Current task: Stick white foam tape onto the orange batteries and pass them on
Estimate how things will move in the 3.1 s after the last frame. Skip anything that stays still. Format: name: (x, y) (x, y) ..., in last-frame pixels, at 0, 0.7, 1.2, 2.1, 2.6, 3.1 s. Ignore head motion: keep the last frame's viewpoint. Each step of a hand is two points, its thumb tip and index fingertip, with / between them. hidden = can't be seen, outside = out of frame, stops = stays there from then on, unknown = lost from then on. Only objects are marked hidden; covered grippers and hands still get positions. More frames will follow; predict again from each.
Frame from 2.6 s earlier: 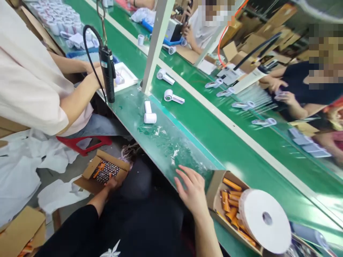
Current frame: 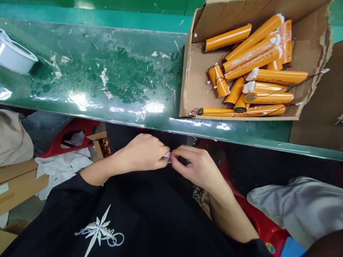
white foam tape roll: (167, 156) (167, 159) (153, 174) (147, 169) (142, 163) (151, 159)
orange battery with wires: (219, 81) (219, 81) (219, 81) (210, 75) (220, 136) (177, 149)
left hand: (166, 157)/(159, 156) (166, 158)/(159, 157) (146, 179)/(152, 165) (147, 153)/(151, 143) (152, 154)/(156, 148) (166, 153)/(161, 155)
right hand: (173, 155)/(170, 160) (173, 157)/(173, 162) (206, 167)/(205, 173) (213, 80)/(213, 77) (206, 139)/(203, 118) (175, 153)/(171, 147)

